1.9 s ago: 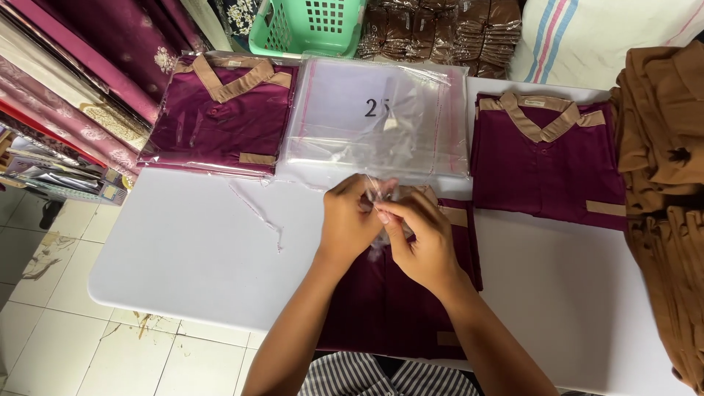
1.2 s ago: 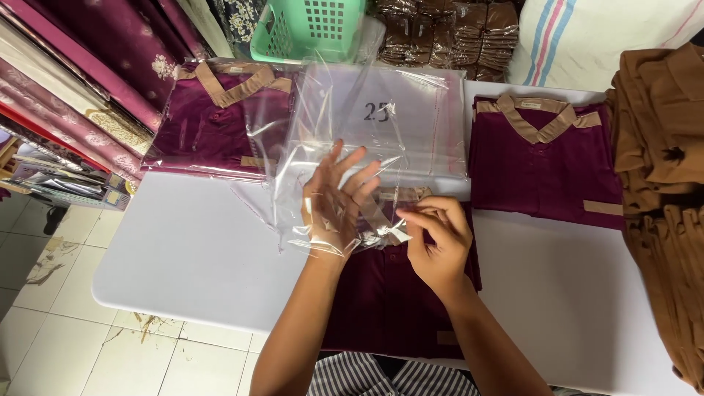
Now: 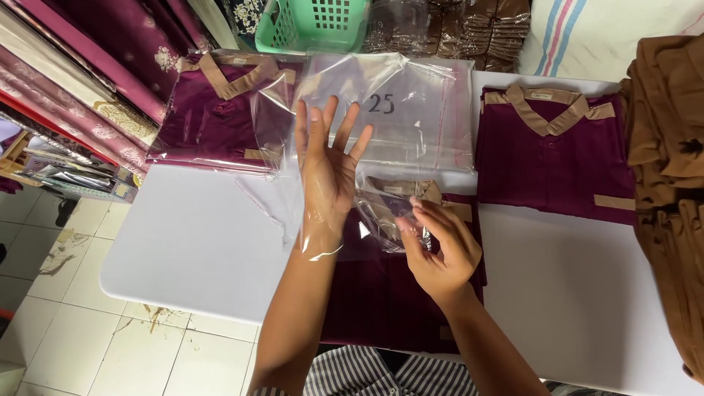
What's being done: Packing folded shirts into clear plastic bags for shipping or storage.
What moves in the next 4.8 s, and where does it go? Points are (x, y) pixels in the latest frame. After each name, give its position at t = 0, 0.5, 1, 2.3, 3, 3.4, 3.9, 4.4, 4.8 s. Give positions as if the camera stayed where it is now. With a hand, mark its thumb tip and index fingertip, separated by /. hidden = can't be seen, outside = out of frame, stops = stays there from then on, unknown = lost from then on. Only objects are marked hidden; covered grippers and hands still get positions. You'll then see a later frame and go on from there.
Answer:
clear plastic bag: (347, 148) (355, 144) (351, 142) (348, 151) (363, 160) (399, 156) (373, 151) (334, 163) (344, 161)
left hand: (316, 113)/(304, 100) (316, 115)/(308, 95) (310, 85)/(311, 86) (313, 96)/(292, 64) (349, 160)/(287, 117) (366, 255)/(354, 234) (287, 184)/(289, 190) (301, 221)/(301, 221) (313, 242)/(294, 238)
right hand: (399, 222)/(412, 212) (410, 216)/(413, 210) (403, 223)/(394, 216) (404, 223)/(400, 209) (410, 219)/(421, 197) (426, 207)/(434, 186) (385, 266)/(427, 153) (374, 277)/(373, 198) (396, 206)/(389, 205)

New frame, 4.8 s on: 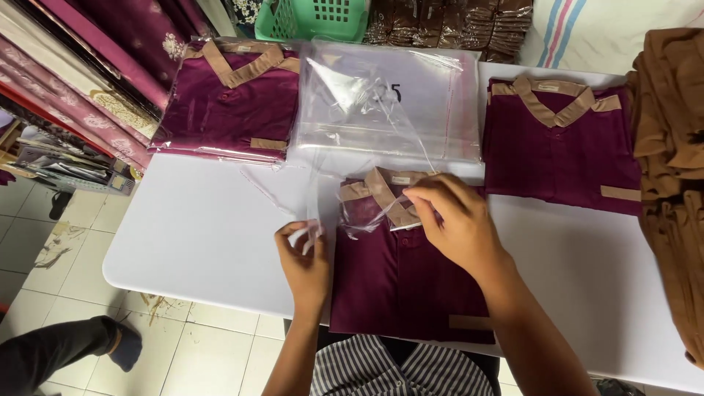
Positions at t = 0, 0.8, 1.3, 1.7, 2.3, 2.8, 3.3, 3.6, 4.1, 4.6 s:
clear plastic bag: (357, 148) (348, 141) (319, 158) stops
folded maroon shirt with tan collar: (411, 259) (411, 259) (411, 259) (412, 254) (420, 259) (427, 254) (431, 252) (449, 260) (462, 260) (457, 246)
left hand: (322, 231)/(303, 226) (311, 191)/(306, 221) (334, 227)/(274, 218) (362, 269)/(328, 252) (374, 270)/(368, 256) (412, 272)/(410, 257) (420, 278)/(434, 272) (431, 270)/(440, 253) (448, 241)/(439, 224) (452, 242)/(437, 215)
right hand: (410, 194)/(404, 192) (426, 168)/(428, 171) (457, 220)/(494, 187) (449, 254)/(474, 248) (458, 267)/(467, 220) (431, 276)/(441, 206) (425, 266)/(441, 207) (448, 275)/(469, 220) (470, 278)/(474, 233) (462, 251)/(457, 231)

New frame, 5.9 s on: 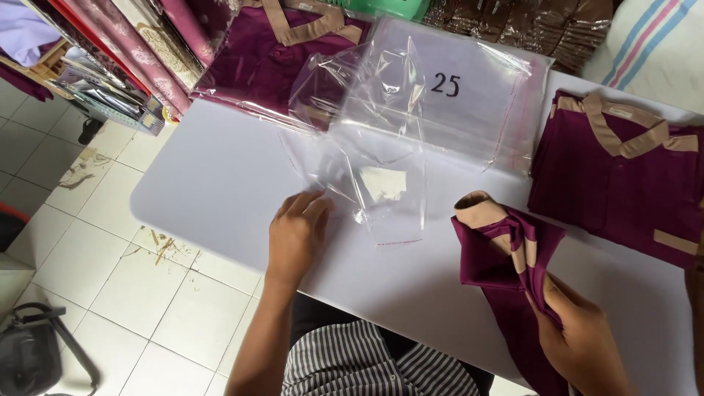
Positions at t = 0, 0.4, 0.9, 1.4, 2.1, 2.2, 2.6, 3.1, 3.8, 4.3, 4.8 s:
clear plastic bag: (357, 137) (364, 147) (377, 153) (429, 147) (445, 166) (437, 163) (442, 174) (455, 205) (468, 205) (487, 197) (481, 206)
folded maroon shirt with tan collar: (515, 284) (526, 288) (542, 299) (474, 302) (455, 247) (445, 242) (439, 227) (433, 190) (454, 191) (478, 190) (472, 192)
left hand: (324, 211)/(328, 205) (326, 226)/(341, 207) (350, 194)/(335, 209) (429, 195)/(412, 195) (408, 247)/(427, 234) (400, 245)/(427, 236) (398, 266)/(425, 267) (409, 304)/(430, 297) (450, 344)/(452, 240) (422, 288)/(445, 273) (393, 317)/(396, 237)
right hand: (538, 305)/(525, 270) (544, 306)/(534, 279) (567, 328)/(556, 296) (526, 337)/(491, 315) (472, 265)/(478, 217) (469, 271)/(457, 216) (457, 230)/(449, 199) (446, 214)/(452, 159) (454, 220)/(473, 152) (489, 207)/(504, 149) (489, 204)/(497, 150)

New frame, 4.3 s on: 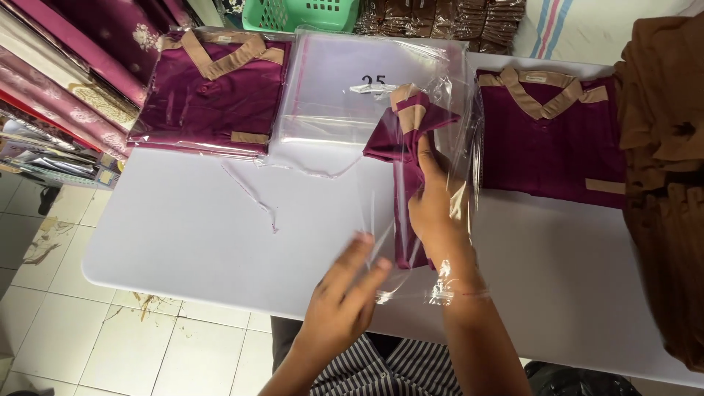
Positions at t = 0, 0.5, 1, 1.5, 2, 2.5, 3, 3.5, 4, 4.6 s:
clear plastic bag: (420, 181) (416, 191) (423, 197) (412, 189) (412, 189) (401, 184) (399, 185) (395, 185) (394, 183) (391, 188)
folded maroon shirt with tan collar: (412, 176) (407, 180) (407, 187) (409, 189) (412, 192) (401, 188) (398, 188) (395, 189) (394, 187) (389, 191)
left hand: (372, 281)/(384, 262) (337, 315)/(337, 238) (326, 212)/(324, 196) (343, 158)/(333, 163) (325, 152)/(328, 153) (329, 148)/(329, 145) (322, 141)/(326, 141) (328, 136)/(317, 136) (320, 126)/(329, 136) (326, 146)/(317, 132)
right hand: (427, 190)/(425, 134) (425, 187)/(419, 135) (395, 195)/(431, 141) (426, 184)/(442, 134) (391, 183)/(386, 147) (349, 177)/(382, 119) (345, 181)/(348, 138) (338, 181)/(331, 158) (347, 173)/(344, 140) (392, 210)/(411, 169)

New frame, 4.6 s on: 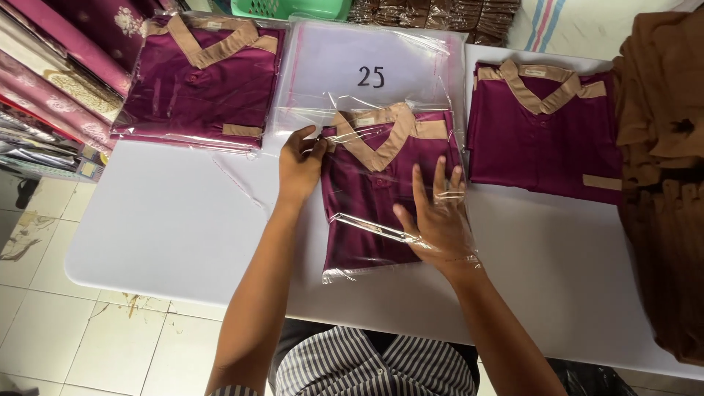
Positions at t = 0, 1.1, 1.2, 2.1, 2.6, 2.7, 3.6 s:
left hand: (326, 142)/(317, 127) (309, 101)/(314, 110) (310, 97)/(314, 106) (333, 188)/(315, 183) (336, 201)/(313, 185) (334, 197)/(313, 186) (336, 207)/(321, 189)
right hand: (395, 210)/(415, 167) (445, 72)/(446, 82) (447, 73)/(444, 80) (463, 190)/(464, 185) (462, 200)/(462, 192) (461, 201)/(459, 192) (389, 218)/(390, 193)

